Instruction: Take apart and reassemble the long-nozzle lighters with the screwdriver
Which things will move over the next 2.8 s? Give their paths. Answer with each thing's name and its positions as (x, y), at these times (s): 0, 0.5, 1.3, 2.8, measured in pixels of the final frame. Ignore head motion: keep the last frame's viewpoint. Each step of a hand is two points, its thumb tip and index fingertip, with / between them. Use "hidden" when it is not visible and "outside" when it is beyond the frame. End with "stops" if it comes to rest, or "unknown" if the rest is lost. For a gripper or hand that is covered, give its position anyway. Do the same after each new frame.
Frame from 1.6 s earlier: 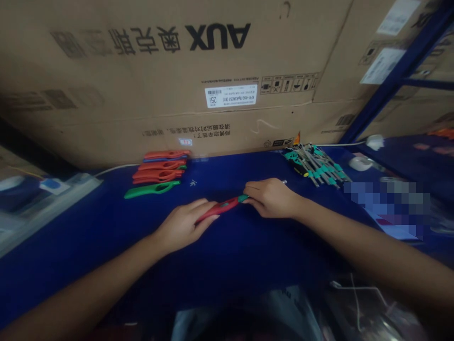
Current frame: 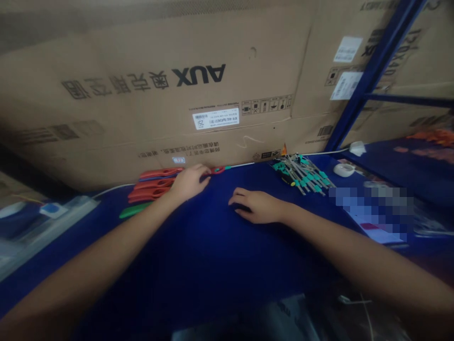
orange-red lighter casing: (159, 173) (162, 173) (165, 172) (216, 218)
left hand: (209, 178)/(211, 175) (171, 174)/(170, 174) (171, 174)/(169, 176) (209, 227)/(213, 216)
right hand: (239, 211)/(229, 207) (238, 212)/(227, 208) (238, 213)/(227, 207) (236, 221)/(226, 208)

